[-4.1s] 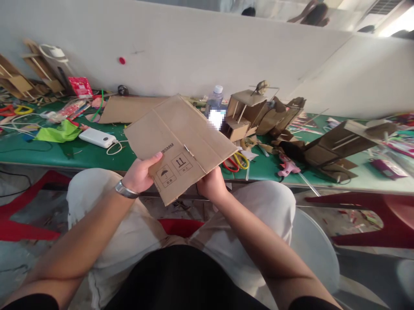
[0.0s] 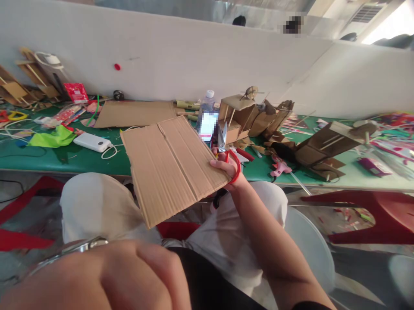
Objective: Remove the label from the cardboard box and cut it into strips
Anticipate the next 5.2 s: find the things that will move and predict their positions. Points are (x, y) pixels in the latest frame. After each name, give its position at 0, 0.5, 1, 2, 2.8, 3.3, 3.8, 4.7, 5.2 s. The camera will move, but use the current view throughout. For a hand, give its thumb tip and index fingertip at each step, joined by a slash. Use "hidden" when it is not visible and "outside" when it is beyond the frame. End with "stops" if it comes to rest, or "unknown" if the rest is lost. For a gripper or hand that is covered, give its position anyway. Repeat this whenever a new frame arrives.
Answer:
printed brown cardboard sheet: (172, 168) (171, 167) (179, 150) (143, 139) (155, 140) stops
scissors with red and yellow handles: (224, 153) (223, 154) (231, 151) (212, 160) (179, 192) stops
right hand: (210, 162)/(216, 154) (209, 162)/(215, 154) (213, 158)/(222, 151) (205, 161)/(206, 160) (173, 193)/(173, 195) (174, 189)/(176, 194) (172, 188)/(174, 194) (172, 189)/(172, 193) (173, 190)/(171, 195)

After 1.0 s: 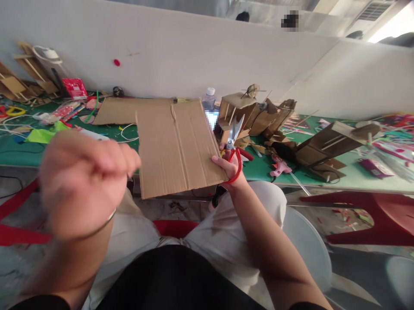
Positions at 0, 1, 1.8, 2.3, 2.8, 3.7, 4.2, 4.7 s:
printed brown cardboard sheet: (178, 148) (142, 137) (155, 137) (156, 138) (158, 138) (156, 137) (157, 138) (161, 140)
scissors with red and yellow handles: (231, 150) (214, 159) (179, 191) (181, 189) stops
right hand: (212, 157)/(222, 150) (205, 160)/(205, 159) (171, 191)/(172, 193) (173, 187)/(175, 193) (171, 187)/(173, 193) (171, 187)/(170, 192) (172, 188)/(170, 193) (174, 184)/(171, 192)

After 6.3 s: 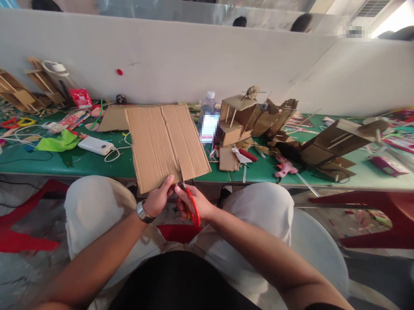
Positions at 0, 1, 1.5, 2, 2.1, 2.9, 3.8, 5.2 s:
printed brown cardboard sheet: (166, 146) (168, 148) (168, 149) (164, 149) (163, 150) (162, 145) (166, 135) (166, 136)
scissors with red and yellow handles: (186, 191) (185, 192) (185, 189) (181, 186) (181, 185) (181, 185) (187, 180) (190, 183)
right hand: (173, 188)/(171, 195) (174, 188)/(171, 197) (171, 192)/(172, 193) (177, 186)/(172, 186) (178, 187)/(172, 185) (176, 185)/(175, 189) (182, 180)/(177, 181) (182, 183)/(180, 179)

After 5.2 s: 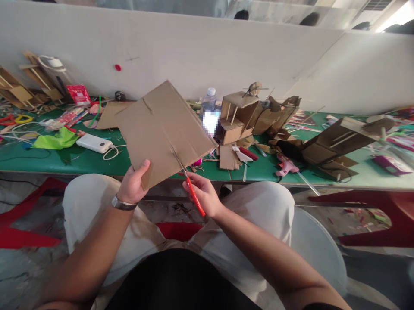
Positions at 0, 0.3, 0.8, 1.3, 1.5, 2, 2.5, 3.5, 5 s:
printed brown cardboard sheet: (164, 133) (153, 119) (170, 114) (171, 112) (167, 118) (171, 120) (176, 122) (163, 134) (174, 126)
scissors with red and yellow handles: (189, 182) (191, 182) (200, 161) (193, 138) (189, 146) (194, 157) (195, 158) (190, 167) (198, 157)
left hand: (151, 160)/(152, 152) (147, 160)/(144, 148) (158, 146)/(159, 138) (158, 129)/(158, 123) (156, 135)/(155, 132) (163, 142)/(160, 138) (166, 144)/(167, 140) (144, 130)/(144, 134) (161, 146)/(158, 154)
right hand: (181, 182)/(179, 178) (185, 182)/(178, 179) (192, 159)/(196, 168) (187, 134)/(193, 150) (181, 145)/(188, 157) (185, 153)/(189, 164) (183, 154)/(188, 166) (179, 163)/(181, 172) (188, 154)/(189, 166)

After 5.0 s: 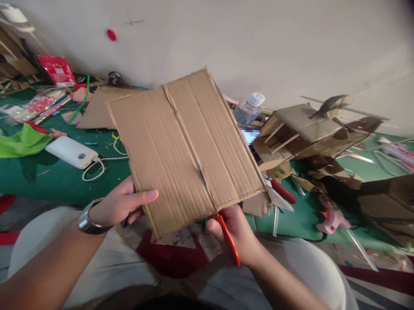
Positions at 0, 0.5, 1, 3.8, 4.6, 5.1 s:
printed brown cardboard sheet: (184, 153) (79, 77) (163, 209) (179, 224) (179, 169) (166, 165)
scissors with red and yellow handles: (219, 219) (220, 216) (245, 209) (216, 228) (252, 204) (218, 220)
left hand: (160, 193)/(154, 197) (127, 149)/(117, 171) (133, 161)/(128, 139) unknown
right hand: (206, 222)/(200, 219) (217, 218)/(200, 213) (253, 197)/(207, 196) (195, 226)/(185, 211) (228, 195)/(230, 185) (208, 225)/(197, 220)

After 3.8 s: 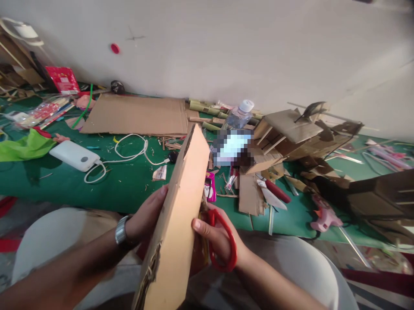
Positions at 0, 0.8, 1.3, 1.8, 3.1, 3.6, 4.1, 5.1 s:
printed brown cardboard sheet: (178, 220) (177, 169) (165, 166) (159, 157) (155, 157) (155, 163) (157, 163) (153, 163)
scissors with red and yellow handles: (212, 222) (246, 200) (214, 216) (210, 220) (213, 221) (215, 219) (215, 220) (219, 219)
right hand: (192, 220)/(183, 208) (223, 193)/(225, 184) (205, 220)/(195, 217) (199, 223)/(196, 225) (199, 222)/(199, 228) (201, 219)/(200, 226) (201, 221)/(199, 229) (206, 219)/(203, 230)

